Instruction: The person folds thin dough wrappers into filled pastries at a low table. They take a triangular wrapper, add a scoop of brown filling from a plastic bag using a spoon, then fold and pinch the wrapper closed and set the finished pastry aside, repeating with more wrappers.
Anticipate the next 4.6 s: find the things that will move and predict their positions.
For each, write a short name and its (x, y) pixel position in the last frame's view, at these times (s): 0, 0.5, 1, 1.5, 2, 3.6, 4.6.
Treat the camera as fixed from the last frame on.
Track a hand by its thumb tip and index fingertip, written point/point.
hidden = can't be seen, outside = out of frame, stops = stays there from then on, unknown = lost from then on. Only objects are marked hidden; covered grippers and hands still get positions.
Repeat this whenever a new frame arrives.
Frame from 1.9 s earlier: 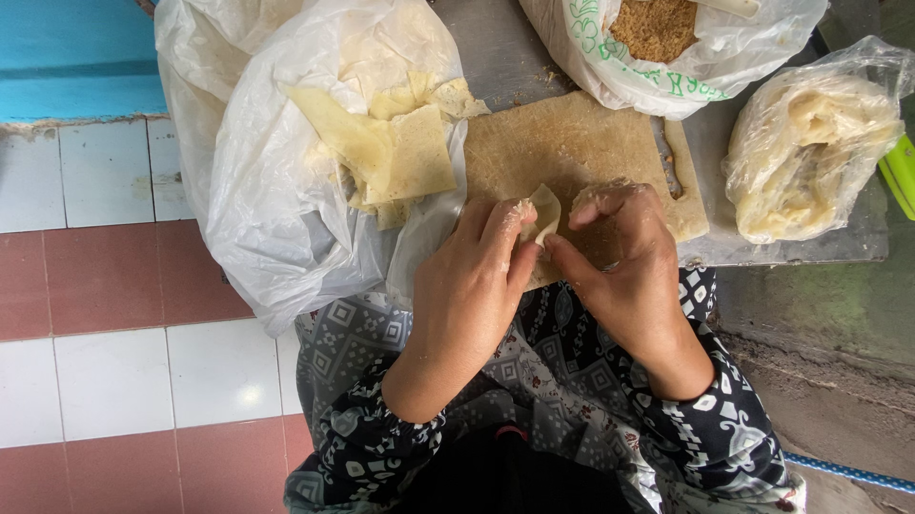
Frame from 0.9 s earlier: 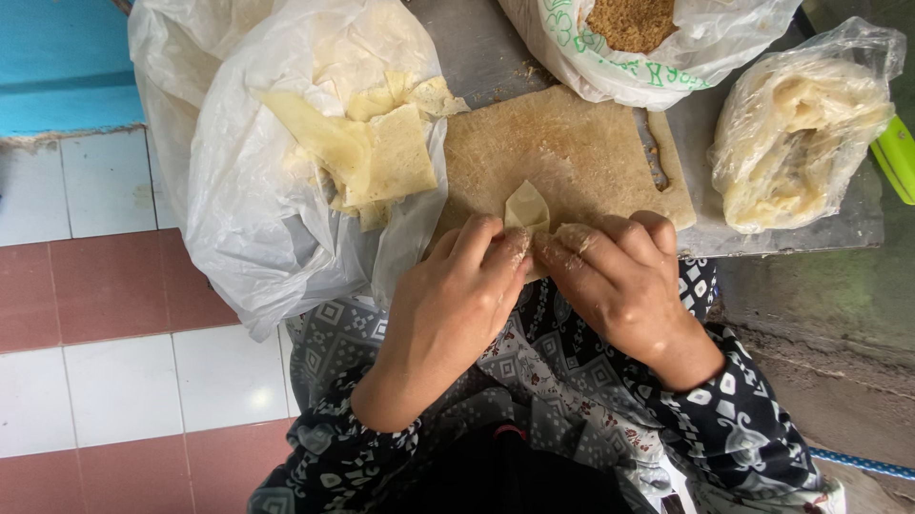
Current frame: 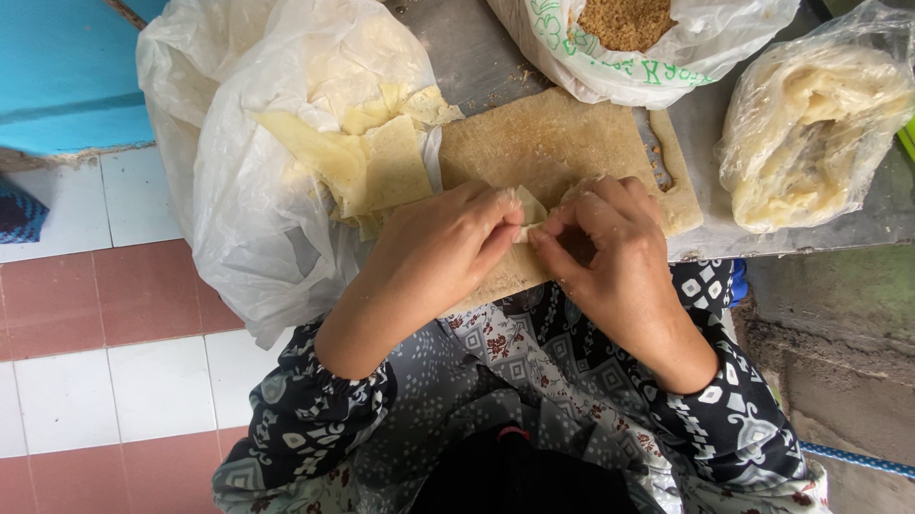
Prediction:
thin dough wrapper: (317, 154) (317, 154) (317, 154) (317, 154) (317, 154) (317, 154) (414, 143)
left hand: (517, 231)/(506, 222) (508, 245)/(494, 230) (510, 223)/(509, 203) (512, 235)/(504, 208) (505, 250)/(491, 197) (135, 184)/(132, 121) (394, 142)/(398, 117)
right hand: (542, 239)/(559, 233) (531, 250)/(536, 226) (555, 230)/(563, 208) (534, 232)/(544, 205) (537, 240)/(542, 194) unknown

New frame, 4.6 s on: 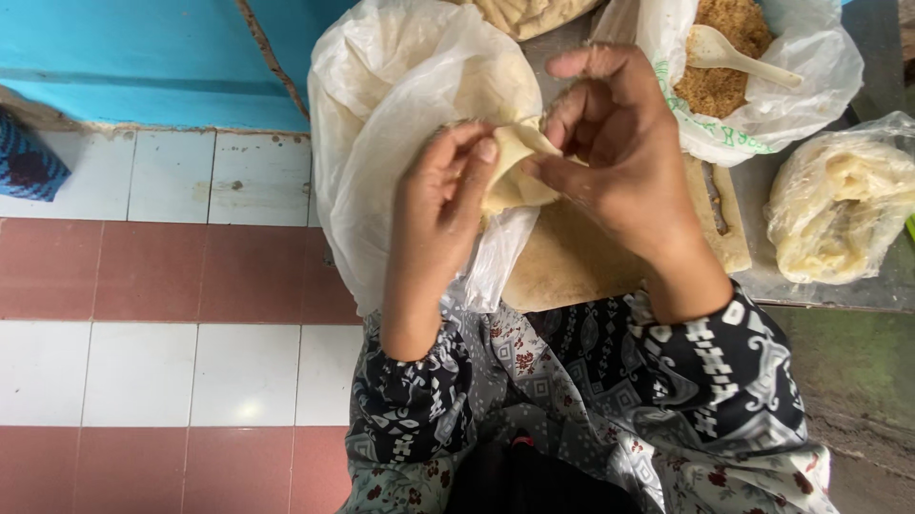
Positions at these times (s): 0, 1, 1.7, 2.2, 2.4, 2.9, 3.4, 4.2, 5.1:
thin dough wrapper: (515, 160) (601, 243) (604, 226) (594, 245) (591, 246) (580, 236) (588, 237) (593, 239) (591, 245)
left hand: (501, 156)/(502, 137) (592, 240)/(588, 191) (606, 221)/(592, 204) (567, 248)/(557, 248) (560, 236)/(541, 247) (559, 242)/(537, 255) (568, 250)/(550, 253) (566, 249)/(555, 252) (564, 255)/(545, 266)
right hand: (528, 163)/(556, 67) (625, 225)/(618, 161) (637, 226)/(643, 180) (609, 244)/(631, 182) (627, 240)/(644, 193) (772, 292)/(771, 274) (762, 286)/(773, 265) (657, 275)/(618, 231) (725, 209)/(701, 172)

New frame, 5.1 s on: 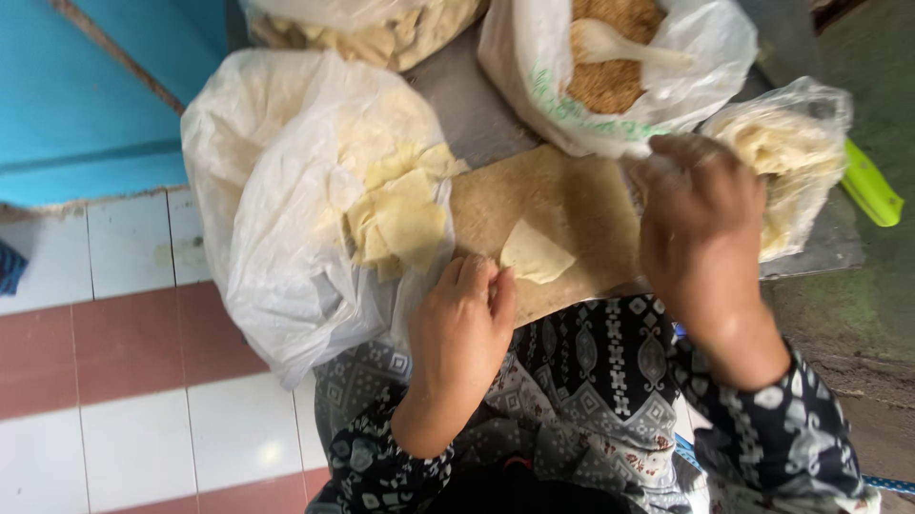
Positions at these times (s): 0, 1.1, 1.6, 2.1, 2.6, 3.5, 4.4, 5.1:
white plastic spoon: (622, 47) (667, 43) (585, 239) (573, 251) (564, 257) hidden hidden hidden
left hand: (507, 271)/(491, 286) (505, 278)/(493, 278) (509, 273)/(494, 280) (508, 277)/(498, 276) (514, 275)/(502, 274) (516, 268)/(513, 260) stops
right hand: (657, 195)/(626, 162) (737, 35)/(713, 24) (657, 228)/(645, 222) (638, 250)/(630, 249) (634, 253)/(627, 248) unknown

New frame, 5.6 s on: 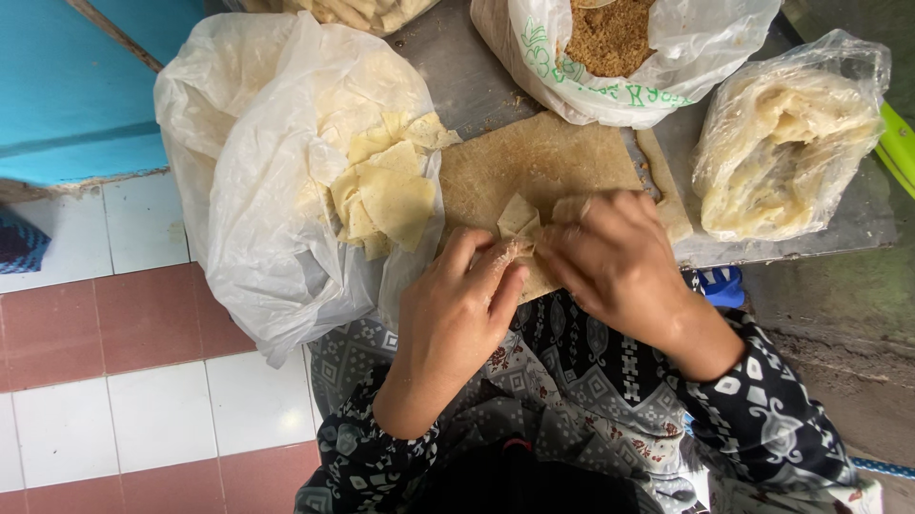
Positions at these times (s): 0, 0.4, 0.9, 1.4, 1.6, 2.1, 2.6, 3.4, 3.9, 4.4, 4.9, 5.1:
thin dough wrapper: (519, 227) (518, 220) (516, 226) (518, 217) (512, 217) (506, 222) (514, 218) (512, 185) (465, 190) hidden hidden hidden
thin dough wrapper: (397, 197) (397, 197) (397, 197) (397, 197) (397, 197) (397, 197) (397, 197) (397, 197) (397, 197) (397, 197) (465, 223) (491, 233)
left hand: (519, 265)/(513, 240) (513, 235)/(497, 233) (505, 232)/(495, 222) (509, 226)/(491, 227) (511, 216)/(492, 217) (511, 235)/(501, 181) (506, 234)/(502, 197) (486, 200)/(479, 135) (332, 178)/(318, 174) (377, 194)/(366, 189) (433, 197)/(435, 147) (473, 219)/(476, 183)
right hand: (547, 259)/(539, 236) (535, 232)/(543, 222) (535, 238)/(530, 220) (536, 226)/(543, 208) (529, 238)/(531, 205) (523, 236)/(517, 202) (526, 235)/(526, 203) (535, 211)/(532, 119) (484, 192)/(466, 102) unknown

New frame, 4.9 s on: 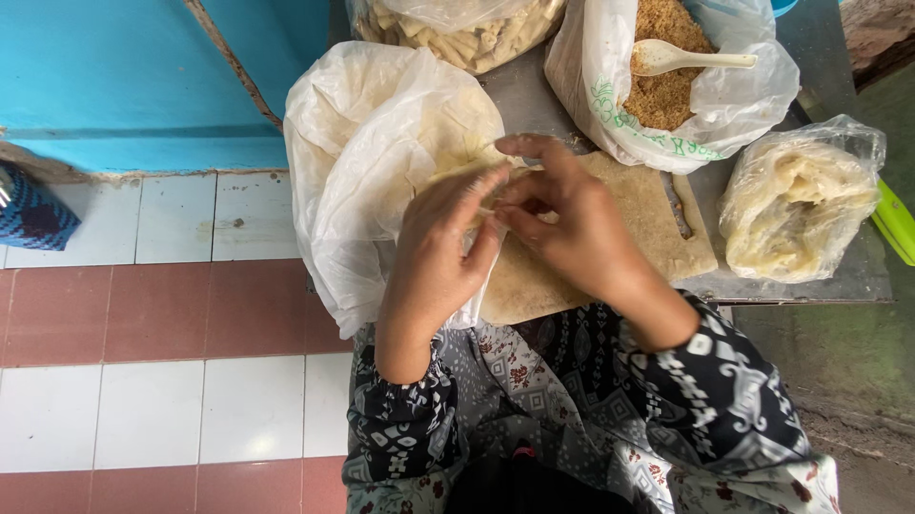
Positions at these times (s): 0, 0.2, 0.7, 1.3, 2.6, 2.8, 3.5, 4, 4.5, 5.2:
thin dough wrapper: (522, 231) (543, 244) (569, 248) (553, 252) (562, 255) (558, 258) (563, 253) stops
white plastic spoon: (683, 59) (683, 59) (683, 59) (683, 59) (683, 59) (683, 59) (668, 65) (666, 61) (700, 83) (592, 258)
left hand: (490, 211)/(501, 168) (521, 236)/(527, 205) (534, 270)/(552, 258) (512, 257)/(500, 256) (535, 259)/(520, 260) (533, 262)/(517, 267) (533, 265)/(524, 260) (532, 262)/(523, 262) (533, 260)/(521, 261) (530, 262)/(528, 249)
right hand: (506, 214)/(504, 152) (571, 223)/(570, 161) (661, 253)/(657, 225) (763, 238)/(756, 218) (607, 269)/(566, 225) (600, 264)/(562, 221) (707, 83)/(717, 73) (715, 40)/(704, 45) (786, 86)/(771, 82) (663, 291)/(657, 287)

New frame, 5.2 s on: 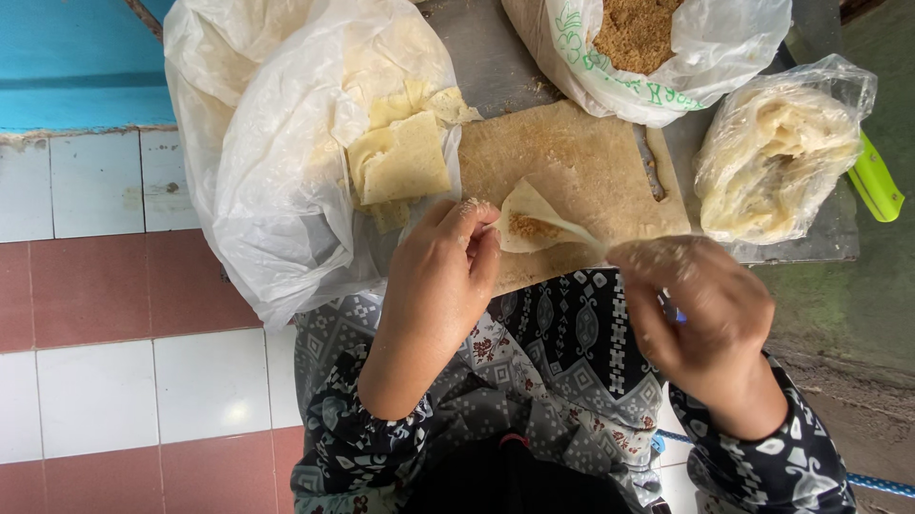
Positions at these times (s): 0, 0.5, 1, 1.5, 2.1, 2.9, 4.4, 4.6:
white plastic spoon: (560, 228) (660, 14) stops
left hand: (493, 230)/(490, 216) (502, 228)/(512, 216) (510, 230)/(501, 227) (519, 228)/(503, 227) (520, 234)/(505, 220) (512, 252)/(505, 229) (500, 203)/(490, 193) (500, 222)/(487, 208)
right hand: (636, 258)/(629, 254) (663, 81)/(659, 63) (596, 178)/(607, 171) (563, 217)/(563, 193) (535, 226)/(548, 214) (539, 233)/(547, 224) (529, 214)/(528, 201) (524, 231)/(524, 205)

